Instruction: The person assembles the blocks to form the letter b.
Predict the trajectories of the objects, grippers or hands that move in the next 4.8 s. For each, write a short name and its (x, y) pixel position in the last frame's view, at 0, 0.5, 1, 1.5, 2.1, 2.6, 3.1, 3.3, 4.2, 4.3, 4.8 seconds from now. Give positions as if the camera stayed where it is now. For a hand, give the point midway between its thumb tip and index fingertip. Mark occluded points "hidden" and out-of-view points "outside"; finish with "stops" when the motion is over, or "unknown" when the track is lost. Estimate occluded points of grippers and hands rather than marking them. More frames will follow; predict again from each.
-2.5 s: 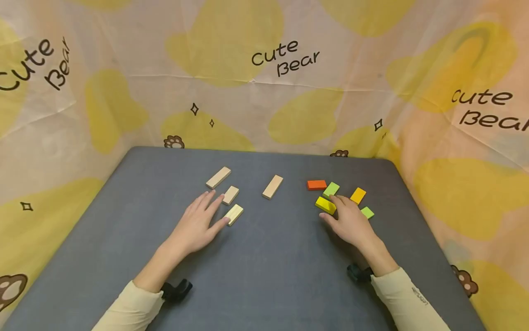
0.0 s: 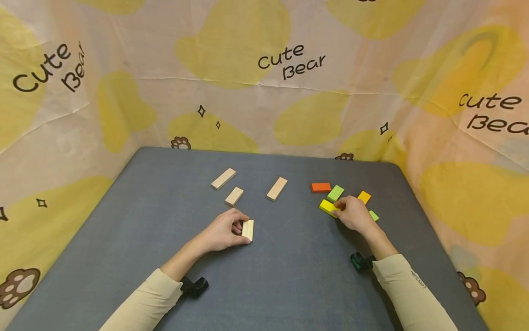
short tan wooden block: (235, 196) (235, 196) (235, 196) (235, 196) (235, 196) (237, 194) (236, 196) (236, 196) (243, 199) (245, 200) (250, 207)
left hand: (246, 231) (248, 236) (247, 233) (242, 221) (234, 200) (236, 193) (235, 196) (235, 197) (244, 200) (245, 200) (251, 209)

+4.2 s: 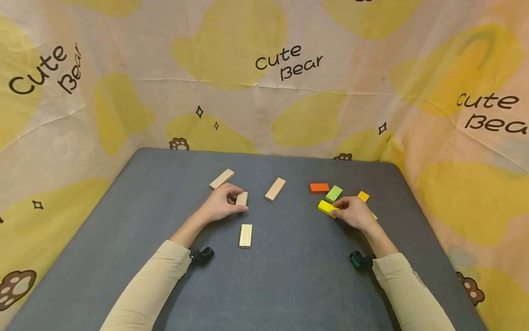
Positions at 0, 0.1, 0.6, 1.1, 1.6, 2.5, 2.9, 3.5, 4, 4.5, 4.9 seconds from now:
short tan wooden block: (241, 200) (243, 201) (248, 208) (248, 214) stops
left hand: (242, 200) (243, 201) (249, 209) (249, 215) (248, 214) (247, 214) (247, 215) (247, 215) (244, 207) (230, 187) (220, 182)

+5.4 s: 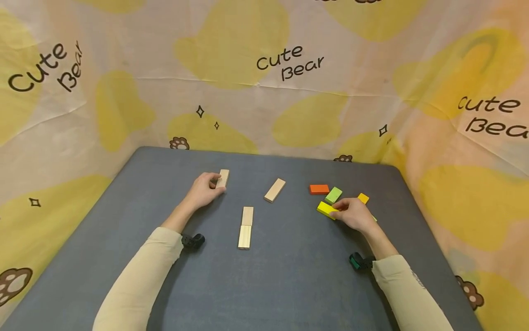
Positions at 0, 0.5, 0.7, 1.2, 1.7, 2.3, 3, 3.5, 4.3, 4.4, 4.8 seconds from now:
long wooden block: (222, 179) (223, 179) (224, 179) (225, 179) (233, 181) (242, 188) (247, 192) stops
left hand: (220, 182) (222, 179) (222, 179) (224, 180) (231, 181) (241, 189) (246, 192) stops
right hand: (329, 211) (329, 211) (329, 211) (329, 211) (329, 211) (328, 211) (328, 212) (326, 208) (301, 194) (298, 192) (286, 185)

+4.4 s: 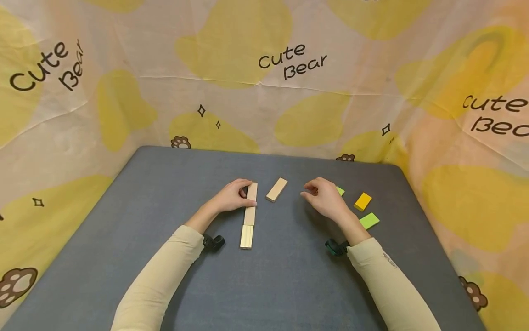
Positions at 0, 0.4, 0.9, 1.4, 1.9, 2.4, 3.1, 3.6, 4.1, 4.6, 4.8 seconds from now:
left hand: (251, 192) (250, 192) (251, 193) (249, 194) (249, 193) (248, 201) (248, 211) unknown
right hand: (300, 192) (288, 185) (279, 182) (273, 188) stops

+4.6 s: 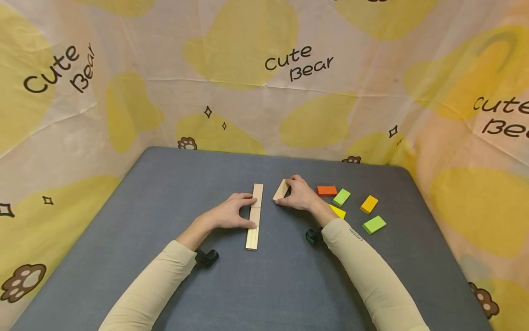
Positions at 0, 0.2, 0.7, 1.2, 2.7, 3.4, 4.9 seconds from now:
long wooden block: (280, 190) (281, 191) (281, 190) hidden (280, 190) (280, 190) (265, 171)

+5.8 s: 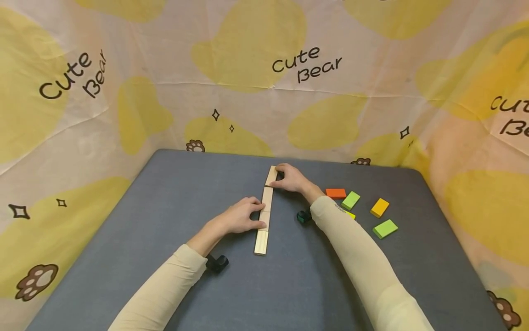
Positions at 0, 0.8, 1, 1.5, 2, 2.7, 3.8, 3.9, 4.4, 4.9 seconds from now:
right hand: (269, 175) (268, 176) (269, 176) (278, 174) (299, 177) (328, 182) (337, 193) (336, 193) (334, 191) (329, 189)

